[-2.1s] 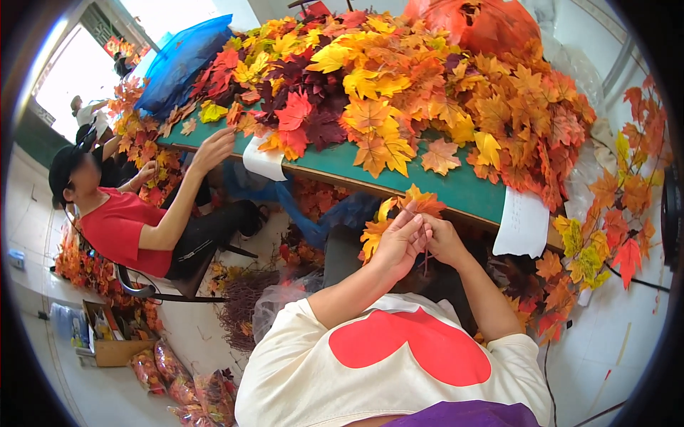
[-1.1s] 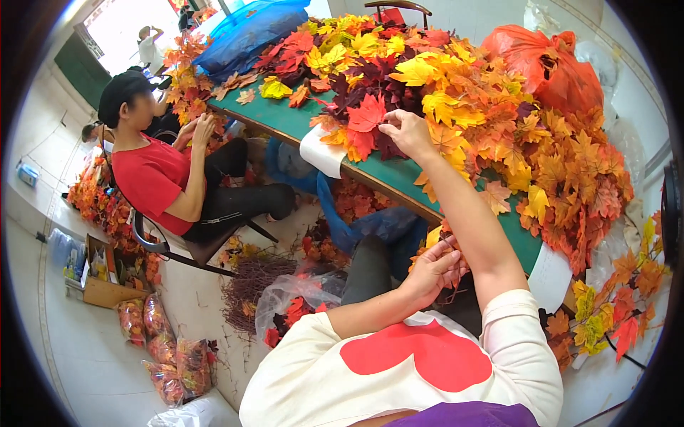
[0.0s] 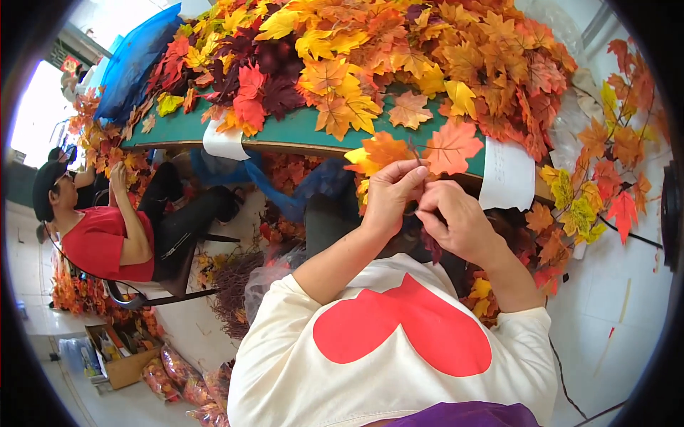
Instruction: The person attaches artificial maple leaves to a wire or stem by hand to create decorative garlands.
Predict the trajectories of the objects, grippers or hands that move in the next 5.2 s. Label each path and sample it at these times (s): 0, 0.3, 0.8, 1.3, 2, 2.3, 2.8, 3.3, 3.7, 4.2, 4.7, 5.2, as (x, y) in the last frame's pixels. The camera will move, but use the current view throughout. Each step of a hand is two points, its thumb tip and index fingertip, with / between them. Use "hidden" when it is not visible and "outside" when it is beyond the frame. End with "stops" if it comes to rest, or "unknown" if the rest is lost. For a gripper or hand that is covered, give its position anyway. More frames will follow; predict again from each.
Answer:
maple leaf garland on brown stem: (415, 165) (410, 162) (416, 163) (420, 166) (418, 164) (422, 166) (424, 162) (395, 158) (420, 180) (417, 181) (416, 172) (411, 169)
red and maroon leaf sprig: (431, 241) (430, 213) (436, 219) (437, 223) (427, 224) (431, 225) (451, 210) hidden hidden hidden hidden hidden
golden yellow leaf sprig: (461, 98) (461, 98) (461, 98) (461, 98) (461, 98) (461, 98) (461, 98) (461, 98) (461, 98) (461, 95) (468, 82) (468, 82)
left hand: (420, 168)/(422, 166) (408, 174)/(412, 167) (412, 178)/(417, 170) (420, 186)/(423, 179) (415, 182)/(420, 182) (419, 186)/(423, 185) (424, 187)/(432, 187) (400, 184)/(405, 182) (421, 212)/(427, 210) (408, 206)/(416, 203) (403, 194)/(410, 192) (399, 189)/(408, 187)
right hand: (425, 211)/(433, 208) (430, 182)/(437, 176) (432, 189)/(437, 186) (431, 193)/(436, 188) (427, 192)/(434, 190) (430, 192)/(436, 190) (440, 171)/(439, 174) (422, 184)/(416, 169) (468, 120)/(463, 116) (462, 88)/(460, 84) (489, 80)/(494, 67) (463, 48)/(463, 41)

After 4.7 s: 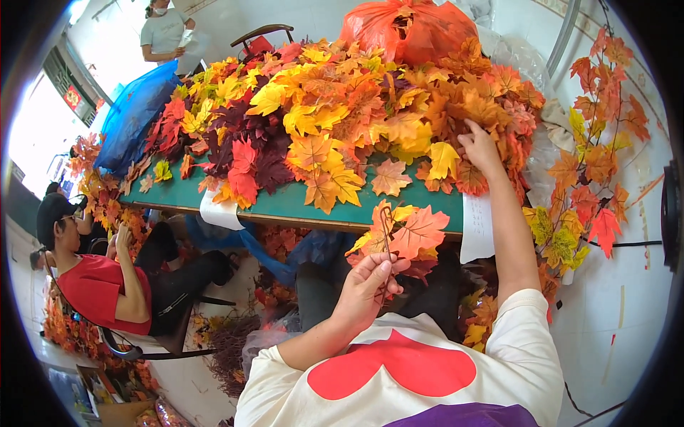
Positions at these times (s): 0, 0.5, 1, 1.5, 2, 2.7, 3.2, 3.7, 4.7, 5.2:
maple leaf garland on brown stem: (395, 240) (391, 238) (383, 234) stops
lime green leaf sprig: hidden hidden hidden hidden hidden hidden hidden (414, 120) (382, 143) (380, 156)
left hand: (385, 261)/(392, 259) (382, 257)/(390, 254) (374, 254)/(382, 253) (376, 252)/(383, 250) (375, 252)/(383, 251) (373, 247)/(379, 245) (374, 244)/(380, 242) (381, 243)/(385, 241) (378, 255)/(385, 252) (377, 257)/(383, 253)
right hand: (461, 136)/(466, 122) (433, 112)/(433, 104) (439, 117)/(434, 107) (433, 120)/(416, 99) (393, 118)/(385, 103) (397, 96)/(402, 95) (424, 100)/(425, 93) (449, 109)/(426, 92) (395, 128)/(395, 123) (462, 126)/(444, 77)

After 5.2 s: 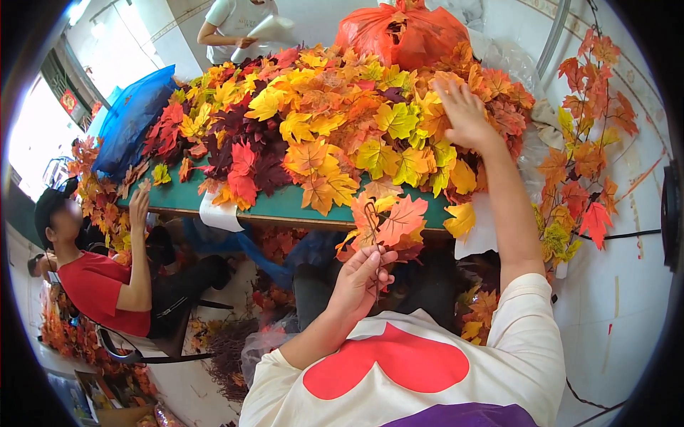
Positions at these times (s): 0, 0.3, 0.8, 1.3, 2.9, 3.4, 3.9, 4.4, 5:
bunch of orange leaves: (457, 94) (457, 90) (444, 55) (330, 122) stops
right hand: (455, 128)/(438, 81) (463, 108)/(448, 92) (450, 47)/(444, 33) (345, 153)/(319, 129) (359, 148)/(356, 117) (379, 132)/(361, 99) (397, 152)/(409, 142) (404, 130)/(412, 130) (470, 77)/(478, 72)

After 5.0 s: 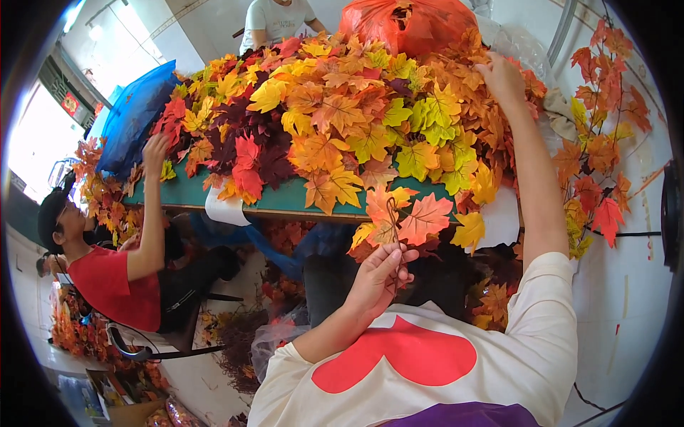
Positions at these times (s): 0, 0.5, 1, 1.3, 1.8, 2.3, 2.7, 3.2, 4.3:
maple leaf garland on brown stem: (400, 224) (397, 225) (398, 224) (399, 225) (401, 230) (405, 210) (398, 223) stops
speckled yellow-green leaf sprig: hidden hidden hidden (435, 63) (437, 78) (492, 267) (429, 283) (429, 281) (431, 277)
left hand: (396, 250)/(402, 247) (393, 251)/(399, 248) (394, 251)/(401, 248) (397, 251)/(405, 249) (392, 248)/(400, 244) (407, 230)/(414, 224) (415, 243)/(414, 241) (417, 244)/(417, 242) (420, 246)/(416, 246)
right hand: (480, 63)/(488, 58) (436, 89)/(441, 89) (433, 83)/(437, 69) (446, 62)/(446, 53) (458, 78)/(457, 75) (507, 247)/(511, 250) (431, 258)/(437, 254) stops

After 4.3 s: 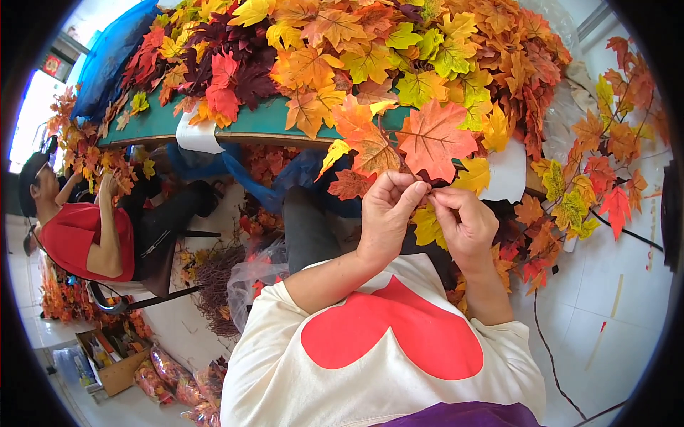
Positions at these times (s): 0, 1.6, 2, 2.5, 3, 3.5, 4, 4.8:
maple leaf garland on brown stem: (398, 155) (379, 166) (306, 181) (281, 194) (319, 184) (309, 184) (311, 186) (326, 178)
speckled yellow-green leaf sprig: (430, 224) (396, 194) (283, 222) (268, 245) (311, 198) (272, 199) (268, 185) (297, 166)
left hand: (419, 184)/(415, 184) (355, 167)/(363, 165) (249, 174)/(265, 170) (239, 200)/(249, 197) (277, 180)/(287, 179) (256, 184)/(262, 180) (256, 188)/(267, 181) (276, 186)/(285, 180)
right hand: (436, 199)/(445, 196) (463, 173)/(451, 170) (391, 176)/(386, 182) (326, 187)/(317, 194) (385, 182)/(380, 185) (422, 178)/(419, 173) (424, 182)/(419, 186) (429, 187)/(422, 183)

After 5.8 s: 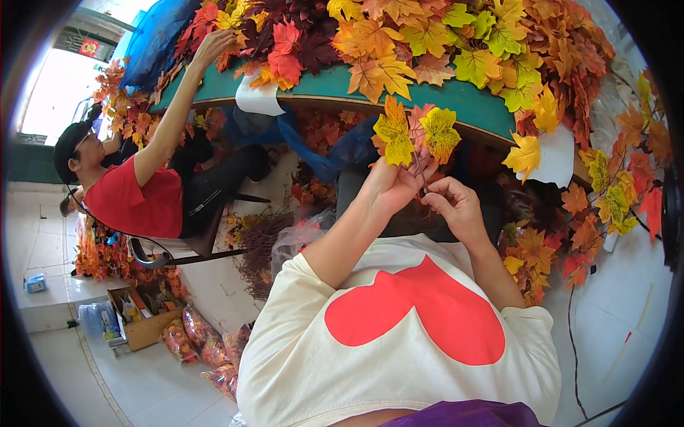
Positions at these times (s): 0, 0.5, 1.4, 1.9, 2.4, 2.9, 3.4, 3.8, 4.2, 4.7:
maple leaf garland on brown stem: (415, 144) (416, 143) (419, 151) (441, 145) (430, 143) (440, 151) (449, 152) (445, 134) (429, 134) (430, 134)
golden yellow leaf sprig: (524, 154) (524, 154) (524, 154) (518, 155) (552, 155) (479, 65) stops
speckled yellow-green leaf sprig: (439, 133) (441, 134) (442, 129) (462, 120) (449, 119) (458, 133) (472, 134) (477, 111) (460, 104) (458, 101)
orange-red leaf sprig: hidden hidden hidden hidden hidden (596, 92) (591, 96) (585, 105) (468, 183) (469, 191)
left hand: (401, 140)/(413, 140) (402, 141)/(416, 140) (430, 171)/(429, 170) (439, 166)/(436, 165) (430, 163)/(428, 162) (434, 171)/(432, 170) (446, 172)/(444, 169) (456, 149)/(460, 146) (458, 160)/(457, 154) (461, 167)/(459, 160)
right hand: (430, 196)/(429, 193) (428, 198)/(428, 195) (459, 184)/(460, 167) (522, 139)/(553, 126) (555, 142)/(553, 136) (520, 78)/(524, 53) (580, 117)/(581, 105) (585, 138)/(588, 126) (476, 179)/(483, 174) (478, 182)/(484, 173)

